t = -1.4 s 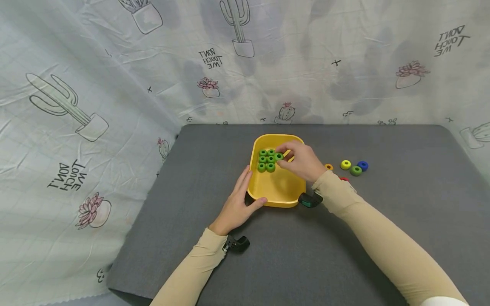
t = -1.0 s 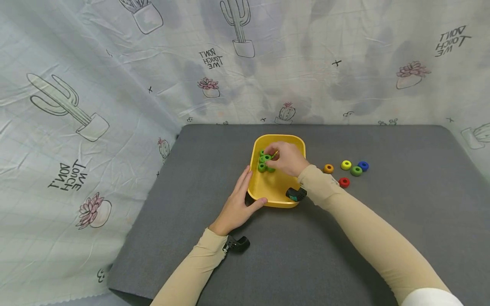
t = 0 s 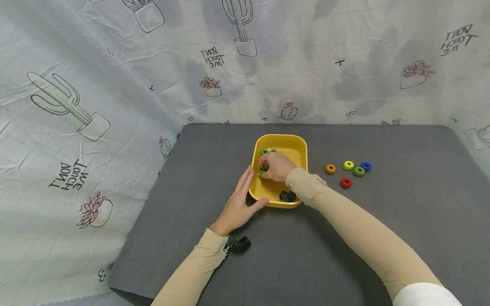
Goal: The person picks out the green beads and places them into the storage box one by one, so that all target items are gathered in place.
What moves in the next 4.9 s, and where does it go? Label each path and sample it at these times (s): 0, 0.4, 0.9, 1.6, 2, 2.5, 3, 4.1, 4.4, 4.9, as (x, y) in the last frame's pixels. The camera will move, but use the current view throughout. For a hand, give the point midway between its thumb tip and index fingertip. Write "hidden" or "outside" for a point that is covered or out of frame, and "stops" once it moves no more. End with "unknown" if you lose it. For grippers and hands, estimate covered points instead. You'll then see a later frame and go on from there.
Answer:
right hand: (259, 173) (262, 167) (271, 160) (297, 162) (323, 163) (350, 167) (353, 173) (355, 180) stops

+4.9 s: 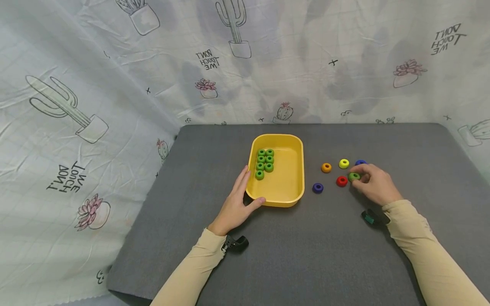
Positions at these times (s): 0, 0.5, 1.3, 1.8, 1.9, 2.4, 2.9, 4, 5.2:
green ring bead: (354, 177) (341, 170) (294, 162) (278, 156) (276, 155) (267, 165) (267, 172) stops
right hand: (350, 177) (337, 171) (291, 164) (275, 157) (272, 157) (265, 167) (263, 173) (276, 148) (331, 144)

